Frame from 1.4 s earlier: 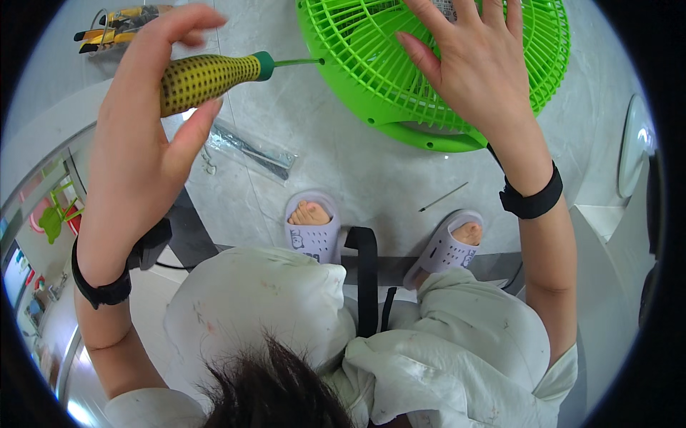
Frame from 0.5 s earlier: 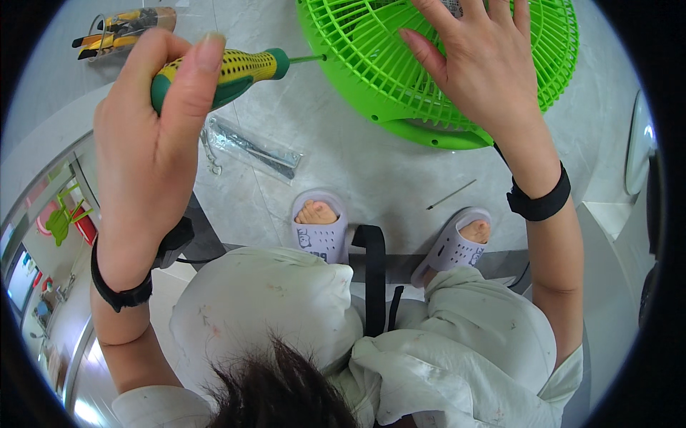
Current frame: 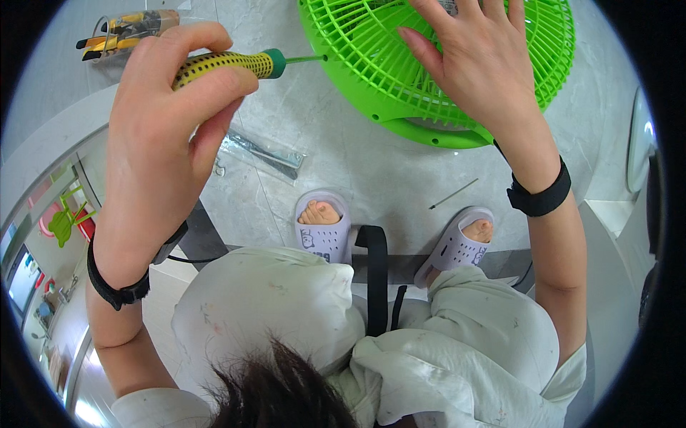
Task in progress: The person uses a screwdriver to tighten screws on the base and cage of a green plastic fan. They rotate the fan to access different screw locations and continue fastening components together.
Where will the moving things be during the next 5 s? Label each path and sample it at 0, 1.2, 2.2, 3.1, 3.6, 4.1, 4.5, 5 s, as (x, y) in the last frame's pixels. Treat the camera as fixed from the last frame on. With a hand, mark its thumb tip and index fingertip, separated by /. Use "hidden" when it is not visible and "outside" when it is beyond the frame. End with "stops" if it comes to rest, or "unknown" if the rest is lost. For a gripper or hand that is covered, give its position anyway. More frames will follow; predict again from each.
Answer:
yellow and green screwdriver: (244, 64) (248, 64) (241, 84) (253, 84) (214, 5) (191, 59) (207, 39) (202, 12)
green plastic fan: (436, 41) hidden (448, 28) (450, 27) (449, 17) (440, 14) (434, 10) (430, 7)
left hand: (240, 84)/(249, 55) (243, 63)/(236, 16) (227, 110)/(223, 86) (248, 114)/(246, 87) (191, 21)/outside (178, 82)/(171, 55) (195, 60)/(187, 36) (210, 32)/outside

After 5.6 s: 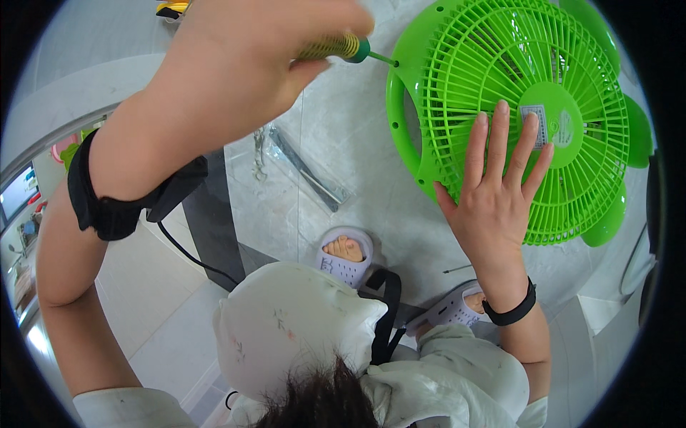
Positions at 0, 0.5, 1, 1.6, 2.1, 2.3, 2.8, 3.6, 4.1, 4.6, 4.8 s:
yellow and green screwdriver: (343, 47) (334, 49) (302, 54) (308, 40) (337, 43) (304, 35) (248, 102) (259, 142) (283, 155) (294, 157) (294, 190)
green plastic fan: (513, 113) (511, 114) (514, 116) (515, 114) (514, 116) (512, 114) (504, 101) (487, 99) (481, 103) (487, 109) (483, 111)
left hand: (342, 55)/(346, 11) (310, 57)/(301, 25) (292, 40)/(278, 59) outside/(282, 29) (284, 62)/(305, 47) outside (233, 126)/(232, 100) (236, 171)/(243, 141) (262, 187)/(267, 160) (267, 188)/(278, 159) (269, 217)/(277, 190)

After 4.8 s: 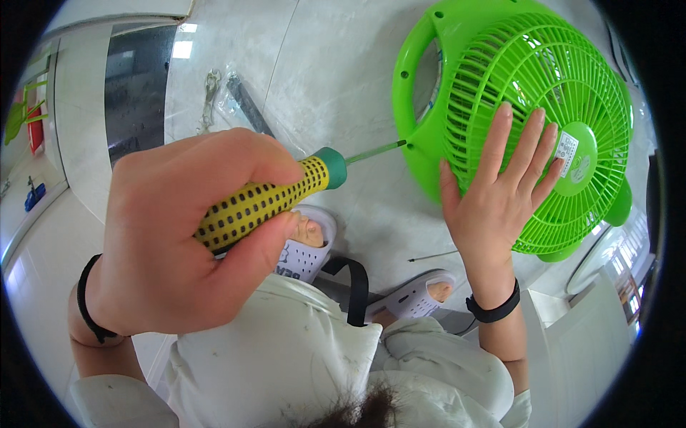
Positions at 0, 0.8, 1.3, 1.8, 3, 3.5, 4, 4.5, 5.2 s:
yellow and green screwdriver: (300, 182) (342, 133) (307, 117) (391, 131) (415, 89) (417, 109) (481, 130) hidden hidden
green plastic fan: (514, 124) (510, 123) (516, 129) hidden (535, 122) (534, 123) (531, 125) (525, 135) (528, 129)
left hand: (254, 218)/(275, 179) (283, 196)/(310, 163) (260, 135)/(308, 67) (326, 172)/(364, 133) (340, 116)/(397, 104) (370, 154)/(423, 135) (443, 151)/(523, 122) (365, 150)/(431, 87) unknown
right hand: (453, 160)/(504, 102) (459, 157)/(492, 89) (468, 201)/(502, 145) unknown

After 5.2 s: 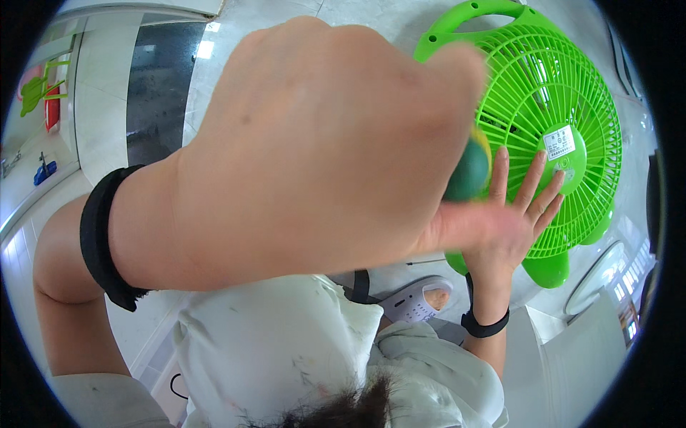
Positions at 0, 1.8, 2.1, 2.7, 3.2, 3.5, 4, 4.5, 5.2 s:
yellow and green screwdriver: hidden hidden hidden hidden hidden hidden (402, 135) (385, 115) (354, 82)
green plastic fan: (523, 139) (525, 143) (525, 143) (524, 143) (525, 143) (526, 143) (530, 144) (539, 143) (528, 149)

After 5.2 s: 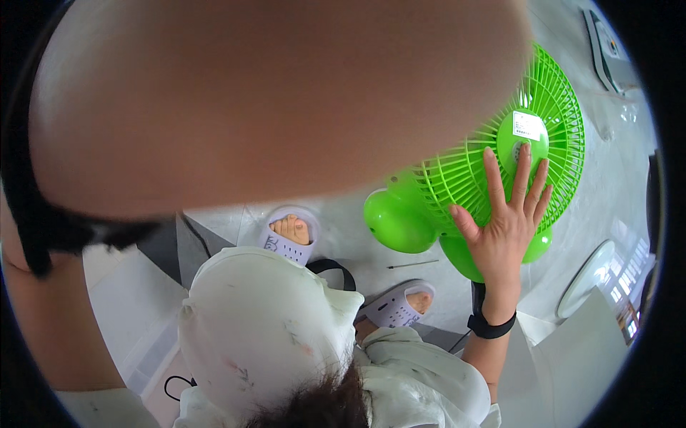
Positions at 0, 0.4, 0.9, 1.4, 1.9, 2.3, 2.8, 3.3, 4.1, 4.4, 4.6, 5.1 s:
yellow and green screwdriver: (314, 102) (288, 83) (329, 84) hidden hidden hidden hidden hidden hidden hidden hidden hidden
green plastic fan: (488, 150) (479, 131) (481, 136) (484, 142) (481, 141) (478, 138) (477, 137) (477, 138) (477, 140) (477, 141) (484, 144) (503, 151)
left hand: (383, 27)/(411, 10) (259, 93)/(280, 62) (284, 99)/(303, 77) (402, 48)/(388, 35) (380, 77)/(385, 58) (364, 60)/(364, 45) (383, 92)/(384, 58) (379, 72)/(388, 38) (355, 77)/(361, 46) (352, 76)/(357, 46) (359, 75)/(363, 45) (386, 62)/(393, 34)

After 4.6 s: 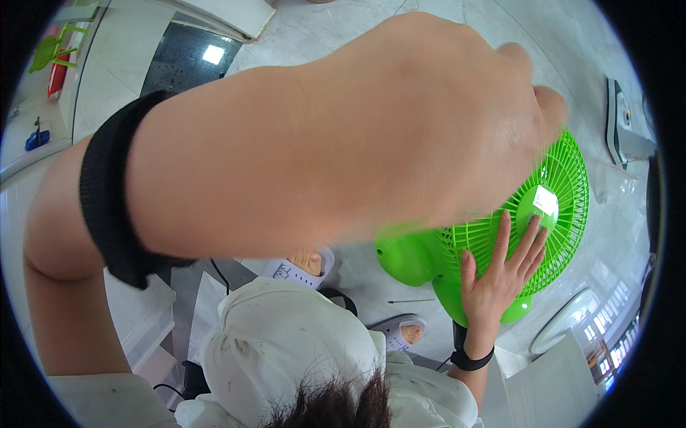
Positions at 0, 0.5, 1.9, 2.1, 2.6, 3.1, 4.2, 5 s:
green plastic fan: (502, 205) (516, 214) hidden (496, 204) (496, 201) (503, 199) (511, 203) (513, 204)
left hand: (428, 136)/(441, 108) (455, 130)/(470, 105) (476, 135)/(493, 113) (460, 133)/(476, 111) (437, 133)/(455, 112) (434, 122)/(455, 102) (461, 111)/(480, 77) (446, 116)/(446, 87)

